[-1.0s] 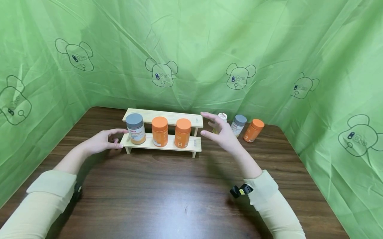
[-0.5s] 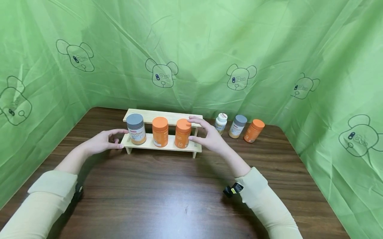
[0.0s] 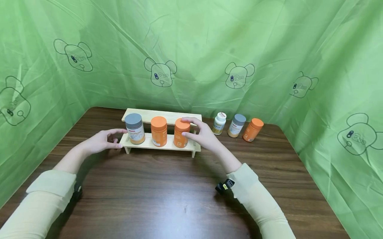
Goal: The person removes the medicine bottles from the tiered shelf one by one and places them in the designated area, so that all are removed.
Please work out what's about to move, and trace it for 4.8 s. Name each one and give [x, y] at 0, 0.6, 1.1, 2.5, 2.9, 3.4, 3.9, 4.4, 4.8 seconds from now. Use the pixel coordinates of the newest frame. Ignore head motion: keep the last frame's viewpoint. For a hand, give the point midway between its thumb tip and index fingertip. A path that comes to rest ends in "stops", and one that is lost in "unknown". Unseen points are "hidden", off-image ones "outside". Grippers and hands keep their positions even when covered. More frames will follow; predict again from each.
orange medicine bottle: [181, 133] [181, 133] [183, 133] [214, 128] [219, 132] [219, 137] stops
right hand: [180, 127] [180, 126] [182, 126] [218, 122] [222, 125] [223, 130] [222, 132] [223, 131] [225, 127]

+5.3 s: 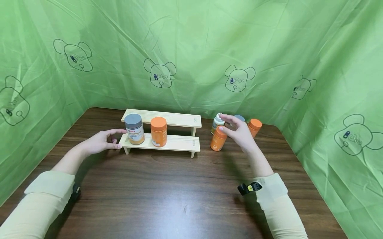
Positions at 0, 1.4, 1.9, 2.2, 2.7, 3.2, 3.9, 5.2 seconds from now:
orange medicine bottle: [159, 132] [159, 132] [159, 132] [159, 132] [159, 132] [159, 132] [164, 130] [188, 124]
right hand: [220, 122] [179, 120] [162, 125] [157, 126] [155, 124] [154, 124] [160, 121] [186, 114]

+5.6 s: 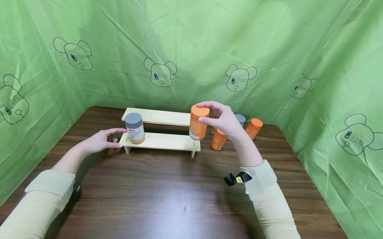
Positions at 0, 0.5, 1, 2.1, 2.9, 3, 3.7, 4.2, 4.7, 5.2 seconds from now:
orange medicine bottle: [199, 122] [215, 121] [229, 124] [239, 135] [236, 140] stops
right hand: [197, 112] [216, 111] [232, 116] [243, 128] [239, 133] [239, 133] [239, 133] [241, 128] [235, 122] [224, 116]

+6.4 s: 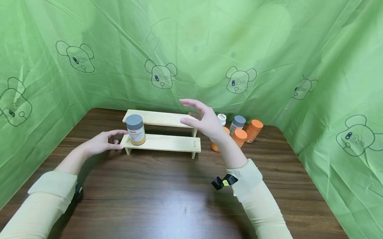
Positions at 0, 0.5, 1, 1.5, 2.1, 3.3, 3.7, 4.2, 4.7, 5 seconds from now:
gray-capped medicine bottle: [136, 130] [136, 130] [136, 130] [136, 130] [136, 130] [143, 131] [149, 128] [155, 125] [165, 121] [174, 119]
right hand: [180, 109] [160, 112] [145, 116] [134, 122] [132, 123] [140, 124] [146, 120] [152, 116] [164, 112] [175, 109]

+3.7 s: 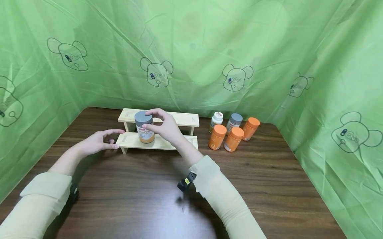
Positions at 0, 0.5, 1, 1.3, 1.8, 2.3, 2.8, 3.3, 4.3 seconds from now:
gray-capped medicine bottle: [145, 127] [151, 124] [161, 120] [170, 117] [187, 115] [207, 115] [227, 115] [247, 121] [256, 135]
right hand: [142, 119] [148, 115] [160, 110] [171, 108] [189, 106] [212, 106] [236, 108] [256, 115] [264, 130]

